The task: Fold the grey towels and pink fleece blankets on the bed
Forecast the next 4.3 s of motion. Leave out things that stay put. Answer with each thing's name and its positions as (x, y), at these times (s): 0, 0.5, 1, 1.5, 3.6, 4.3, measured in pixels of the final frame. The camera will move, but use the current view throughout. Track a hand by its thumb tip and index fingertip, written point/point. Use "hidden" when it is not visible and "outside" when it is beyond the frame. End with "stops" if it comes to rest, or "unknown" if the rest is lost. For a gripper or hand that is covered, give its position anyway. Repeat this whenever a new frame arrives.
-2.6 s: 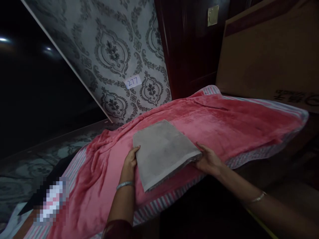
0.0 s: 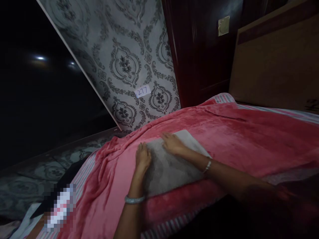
folded grey towel: (172, 163) (172, 163) (172, 163) (172, 163) (173, 161) (181, 178)
left hand: (149, 152)/(145, 144) (158, 154)/(153, 148) (158, 154)/(153, 147) (160, 168)/(157, 158) (147, 178)/(143, 171) (167, 187)/(162, 181)
right hand: (165, 143)/(160, 136) (176, 143)/(175, 137) (181, 145)/(179, 137) (174, 168)/(173, 155) (198, 151)/(197, 146) (216, 182)/(204, 163)

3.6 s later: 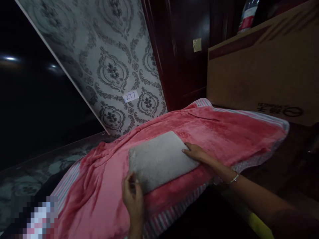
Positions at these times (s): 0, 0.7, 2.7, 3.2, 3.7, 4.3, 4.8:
folded grey towel: (160, 160) (166, 174) (164, 156) (173, 162) (223, 138) hidden hidden
left hand: (135, 178)/(132, 172) (155, 184)/(151, 180) unknown
right hand: (182, 150)/(182, 146) (195, 173)/(187, 159) (184, 139)/(174, 131) (188, 152)/(181, 148) (278, 138)/(249, 117) unknown

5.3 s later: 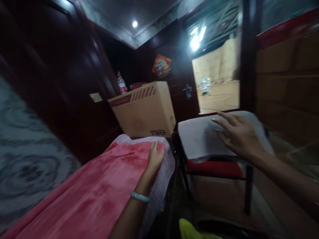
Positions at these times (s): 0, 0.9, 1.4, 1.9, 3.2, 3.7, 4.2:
pink fleece blanket: (92, 193) (92, 193) (92, 193) (78, 238) (96, 203) (94, 214) (85, 222)
left hand: (164, 151)/(161, 141) outside outside outside (85, 215)/(82, 209) (84, 212)/(83, 208) (120, 228)/(123, 207)
right hand: (215, 131)/(208, 122) (124, 218)/(120, 208) (122, 219)/(118, 209) (133, 148)/(133, 147) (119, 140)/(120, 137) (153, 145)/(156, 145) (159, 141)/(159, 143)

